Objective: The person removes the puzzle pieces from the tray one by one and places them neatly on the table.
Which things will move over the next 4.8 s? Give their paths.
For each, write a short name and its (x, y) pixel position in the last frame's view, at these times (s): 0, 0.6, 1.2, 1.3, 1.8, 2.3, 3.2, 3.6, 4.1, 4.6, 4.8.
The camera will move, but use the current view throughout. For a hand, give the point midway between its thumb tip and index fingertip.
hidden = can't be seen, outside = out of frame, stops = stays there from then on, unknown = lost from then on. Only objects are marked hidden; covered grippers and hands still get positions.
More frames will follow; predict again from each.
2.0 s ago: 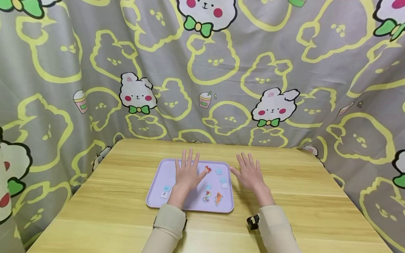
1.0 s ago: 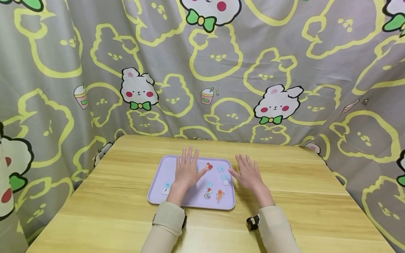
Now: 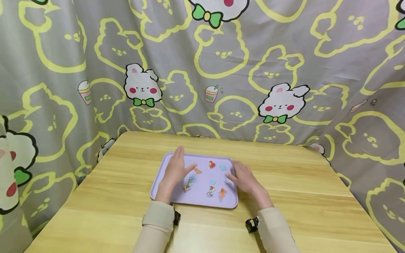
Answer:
light blue and white puzzle piece: (228, 178) (228, 178) (228, 178) (228, 178) (228, 178) (227, 176) (224, 173) (225, 171) (228, 171) (234, 170) (237, 170)
left hand: (188, 156) (173, 159) (162, 165) (162, 167) (159, 171) stops
right hand: (230, 168) (229, 174) (228, 178) (228, 179) (228, 178) (228, 178) (225, 174) (226, 172) (229, 171) (235, 171) (237, 171)

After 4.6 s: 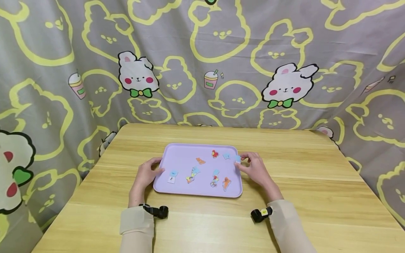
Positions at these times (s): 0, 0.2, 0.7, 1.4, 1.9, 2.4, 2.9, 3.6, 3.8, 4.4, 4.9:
light blue and white puzzle piece: (237, 160) (240, 160) (244, 161) (249, 163) (248, 165) stops
right hand: (238, 161) (240, 161) (245, 162) (251, 164) (250, 167) (250, 169) (250, 168) (244, 167) (241, 169) (230, 177) (225, 184)

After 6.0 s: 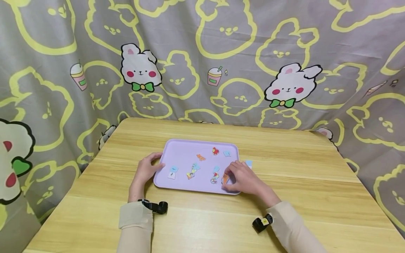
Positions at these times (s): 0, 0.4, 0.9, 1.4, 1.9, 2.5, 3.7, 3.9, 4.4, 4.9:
orange puzzle piece: (225, 180) (223, 176) (224, 175) (226, 172) (232, 170) (240, 166) (255, 167) (257, 167) (260, 168) (261, 168)
right hand: (224, 182) (222, 178) (223, 176) (226, 174) (231, 171) (239, 168) (255, 168) (257, 168) (260, 169) (261, 169)

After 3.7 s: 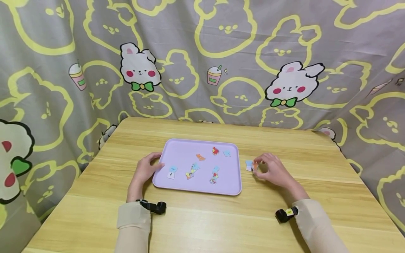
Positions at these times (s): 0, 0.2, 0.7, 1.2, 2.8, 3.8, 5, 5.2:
right hand: (255, 168) (257, 169) (260, 169) (261, 169) (257, 167) (227, 169) (213, 176) (213, 176)

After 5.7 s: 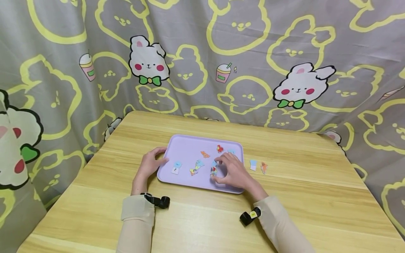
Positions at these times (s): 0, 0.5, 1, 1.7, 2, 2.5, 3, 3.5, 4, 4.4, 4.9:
blue, red and gray puzzle piece: (214, 170) (216, 168) (226, 168) (245, 166) (253, 167) (262, 168) (272, 169) (274, 170) stops
right hand: (214, 171) (217, 169) (225, 168) (246, 166) (253, 166) (263, 167) (273, 170) (275, 171) (275, 172) (263, 169) (230, 168)

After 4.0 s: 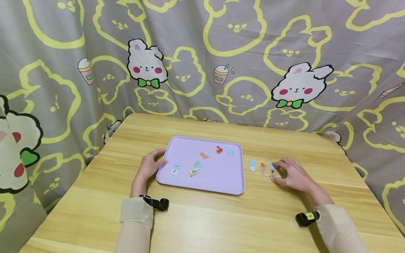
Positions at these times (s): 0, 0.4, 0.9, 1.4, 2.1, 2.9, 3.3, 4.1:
blue and yellow puzzle piece: (196, 169) (196, 169) (196, 169) (196, 169) (195, 169) (193, 166) (196, 165) (210, 164)
right hand: (274, 173) (262, 169) (229, 169) (204, 170) (194, 171) (192, 169) (194, 167) (210, 166)

